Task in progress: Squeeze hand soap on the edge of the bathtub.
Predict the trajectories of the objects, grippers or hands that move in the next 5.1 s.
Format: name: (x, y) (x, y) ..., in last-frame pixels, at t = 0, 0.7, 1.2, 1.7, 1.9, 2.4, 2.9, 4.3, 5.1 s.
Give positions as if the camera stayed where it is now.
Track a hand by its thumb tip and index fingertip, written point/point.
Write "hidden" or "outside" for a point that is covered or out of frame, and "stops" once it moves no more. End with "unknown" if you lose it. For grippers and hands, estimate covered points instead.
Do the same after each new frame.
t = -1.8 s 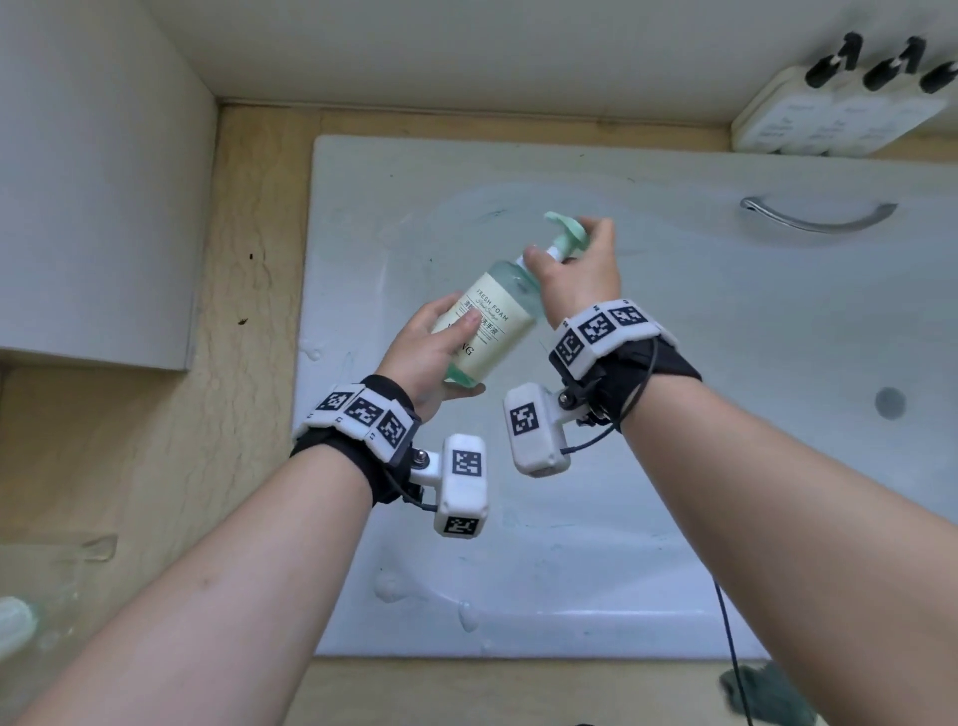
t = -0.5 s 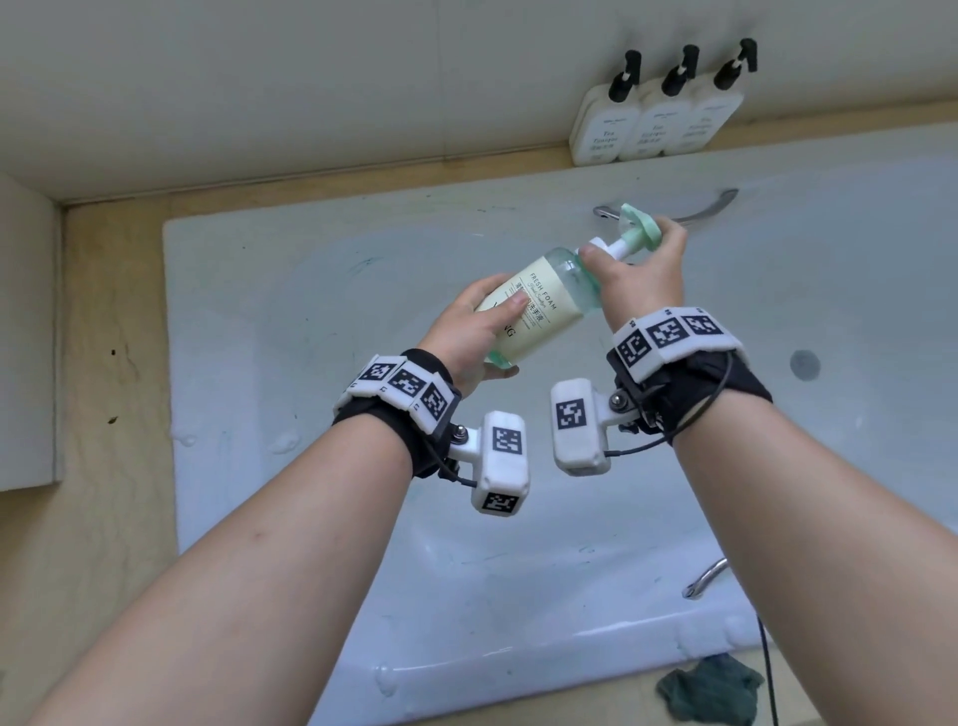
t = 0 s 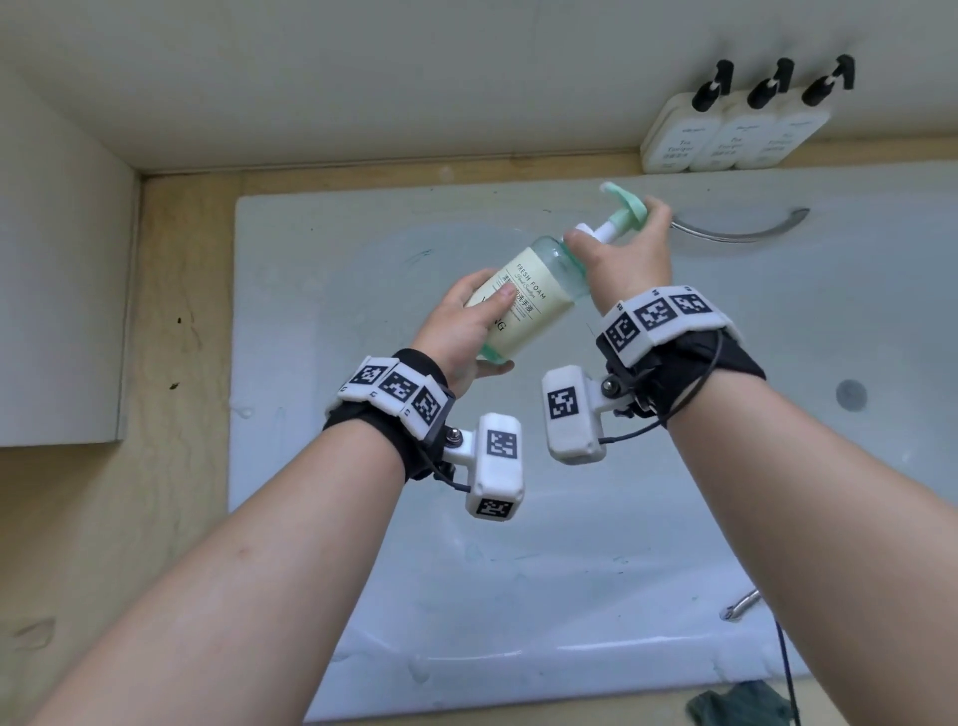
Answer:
green pump bottle of hand soap: (533, 290) (420, 385) (395, 423) (387, 511) (376, 592) (412, 724) outside outside outside
left hand: (512, 290)/(506, 276) (395, 385)/(395, 368) (372, 427)/(371, 410) (354, 516)/(358, 478) (347, 599)/(347, 568) outside/(380, 692) outside outside outside
right hand: (575, 229)/(626, 200) (450, 333)/(496, 305) (428, 361)/(464, 339) (426, 452)/(491, 394) (411, 521)/(456, 477) (439, 683)/(493, 597) outside/(479, 695) outside outside

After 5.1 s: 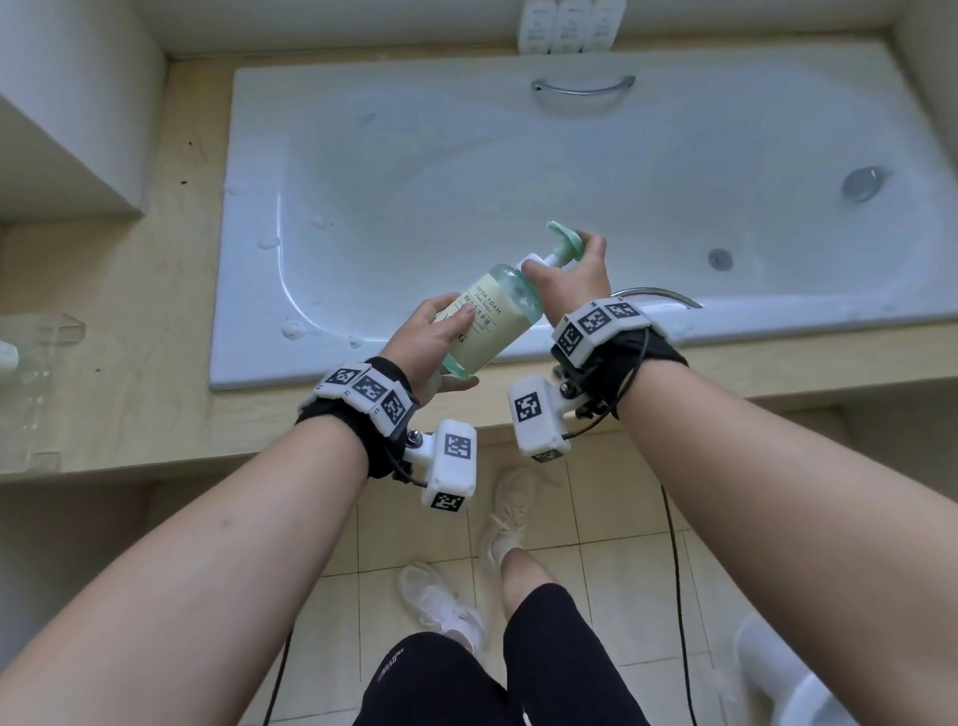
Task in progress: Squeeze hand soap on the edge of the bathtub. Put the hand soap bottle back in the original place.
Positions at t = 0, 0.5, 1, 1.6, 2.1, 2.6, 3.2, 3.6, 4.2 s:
green pump bottle of hand soap: (493, 313) (680, 274) (787, 250) (821, 238) (558, 226) (94, 215) outside (13, 276) (41, 287)
left hand: (470, 308)/(466, 300) (622, 284)/(604, 277) (722, 267)/(700, 264) (759, 255)/(735, 248) (515, 249)/(506, 243) (156, 260)/(158, 251) (61, 336)/(46, 334) (83, 358)/(61, 348) (105, 369)/(84, 357)
right hand: (531, 260)/(560, 232) (682, 232)/(706, 209) (776, 224)/(799, 209) (821, 218)/(848, 206) (567, 176)/(581, 159) (150, 173)/(151, 156) (61, 238)/(55, 234) (63, 263)/(62, 257) (81, 270)/(81, 258)

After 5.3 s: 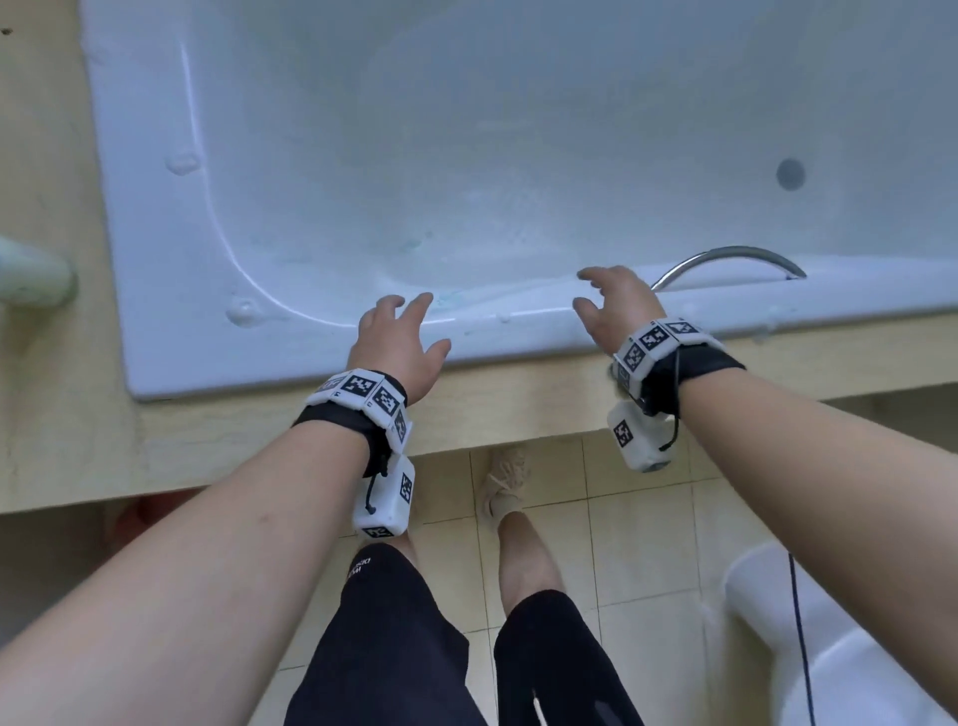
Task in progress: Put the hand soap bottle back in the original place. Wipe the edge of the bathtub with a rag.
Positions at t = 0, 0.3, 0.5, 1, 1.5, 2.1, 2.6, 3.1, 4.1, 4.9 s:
dark green rag: (657, 377) (657, 377) (657, 377) (642, 367) (648, 356) (681, 305) (663, 303) (618, 321) (657, 314) (670, 307)
left hand: (443, 335)/(423, 291) (545, 354)/(528, 311) (566, 362)/(551, 318) (578, 368)/(568, 327) stops
right hand: (579, 297)/(579, 274) (647, 331)/(655, 307) (654, 349)/(668, 328) (646, 382)/(659, 354) (665, 367)/(662, 340) (700, 314)/(696, 294) (664, 320)/(659, 301) (620, 344)/(620, 310) (644, 335)/(644, 301) (655, 329)/(656, 292)

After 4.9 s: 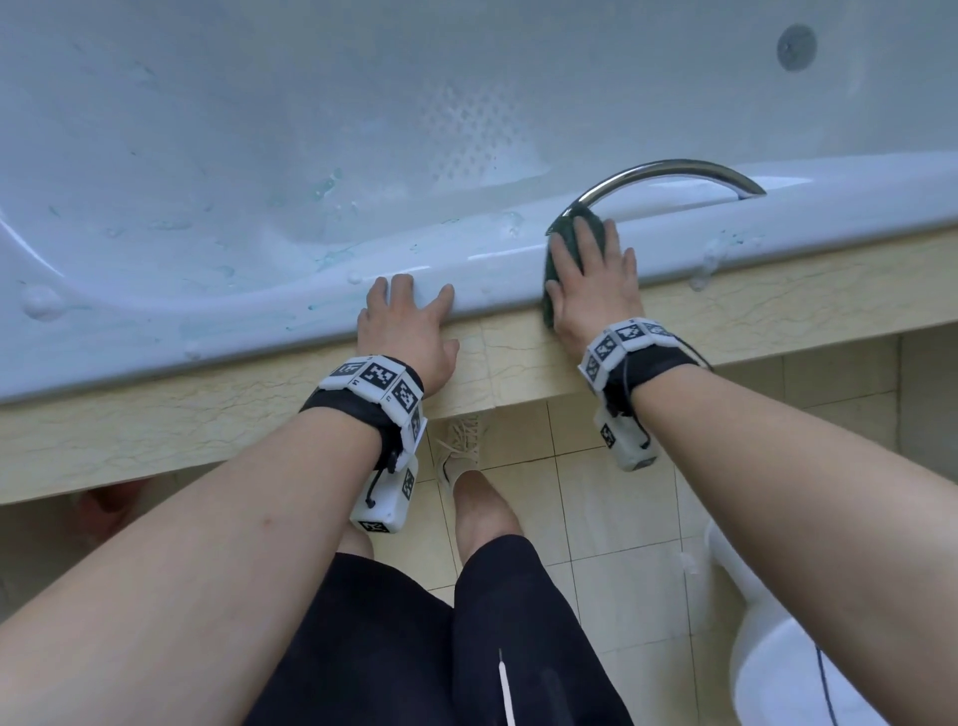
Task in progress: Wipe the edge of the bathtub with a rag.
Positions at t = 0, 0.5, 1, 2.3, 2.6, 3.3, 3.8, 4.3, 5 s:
dark green rag: (570, 250) (613, 244) (604, 250) (483, 275) (389, 295) (406, 291) (374, 299) (375, 296) (363, 294)
left hand: (455, 335)/(445, 284) (453, 336)/(444, 283) (452, 338)/(445, 284) (303, 343)/(284, 304) stops
right hand: (549, 281)/(554, 232) (587, 273)/(599, 223) (585, 278)/(594, 230) (463, 305)/(469, 257) (385, 333)/(369, 280) (405, 331)/(386, 276) (380, 348)/(350, 290) (385, 350)/(351, 286) (372, 346)/(337, 281)

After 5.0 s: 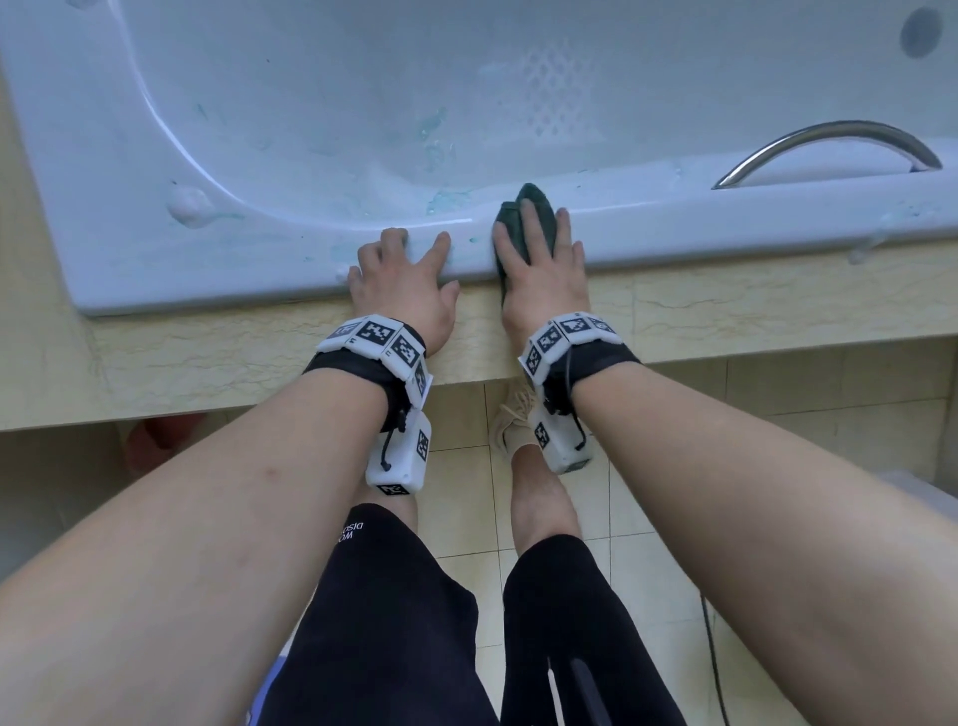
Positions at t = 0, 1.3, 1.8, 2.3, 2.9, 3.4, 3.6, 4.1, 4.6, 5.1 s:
dark green rag: (524, 232) (498, 240) (492, 243) (398, 245) (400, 249) (406, 245) (474, 245) (413, 241) (443, 229) (404, 233)
left hand: (454, 279)/(440, 232) (428, 280)/(415, 221) (328, 297)/(290, 246) (319, 303)/(290, 245) (322, 304)/(291, 244) (326, 295)/(292, 245) stops
right hand: (523, 288)/(498, 216) (498, 299)/(470, 229) (486, 293)/(472, 224) (402, 296)/(375, 232) (404, 299)/(383, 233) (404, 291)/(382, 232) (454, 269)/(453, 220) (396, 256)/(397, 208) (419, 260)/(426, 210) (383, 270)/(387, 219)

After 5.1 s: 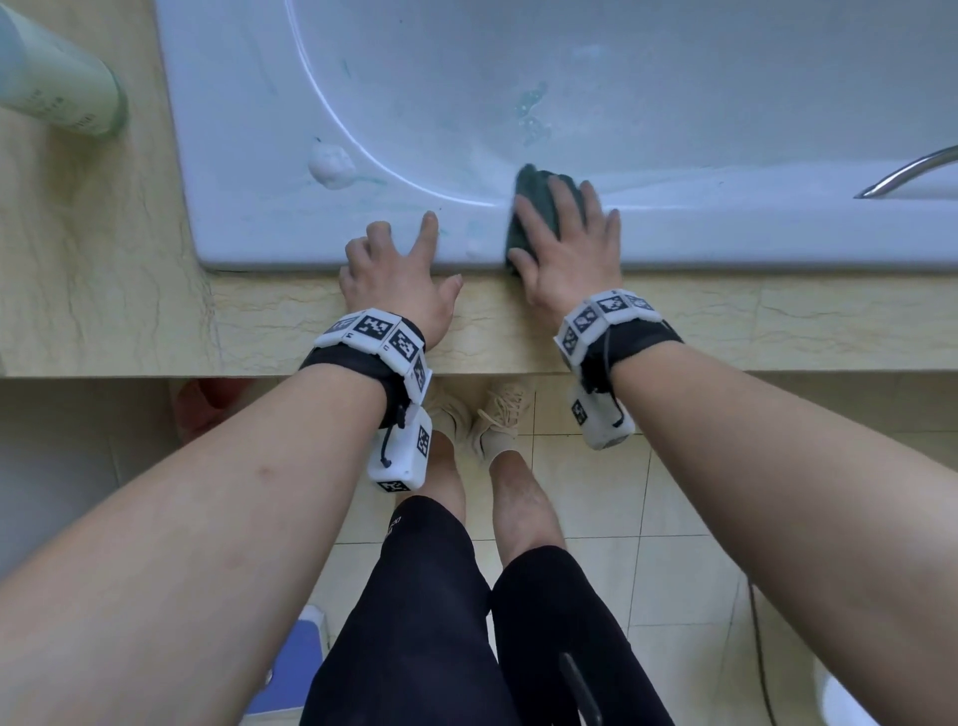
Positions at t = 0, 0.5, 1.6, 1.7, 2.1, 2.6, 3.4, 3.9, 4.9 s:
dark green rag: (539, 214) (518, 215) (622, 209) (616, 208) (548, 211) (392, 190) (342, 196) (273, 177) (279, 135)
left hand: (457, 273)/(423, 212) (456, 273)/(422, 212) (458, 268)/(422, 211) (457, 270)/(422, 211) (372, 247)/(326, 189) (286, 255)/(252, 198) (252, 247)/(222, 184) (220, 243)/(201, 177) (221, 232)/(207, 179)
right hand: (513, 251)/(520, 197) (489, 257)/(491, 202) (591, 248)/(600, 198) (583, 244)/(595, 194) (513, 251)/(525, 201) (358, 243)/(367, 187) (325, 258)/(324, 200) (254, 245)/(255, 187) (253, 203)/(259, 143)

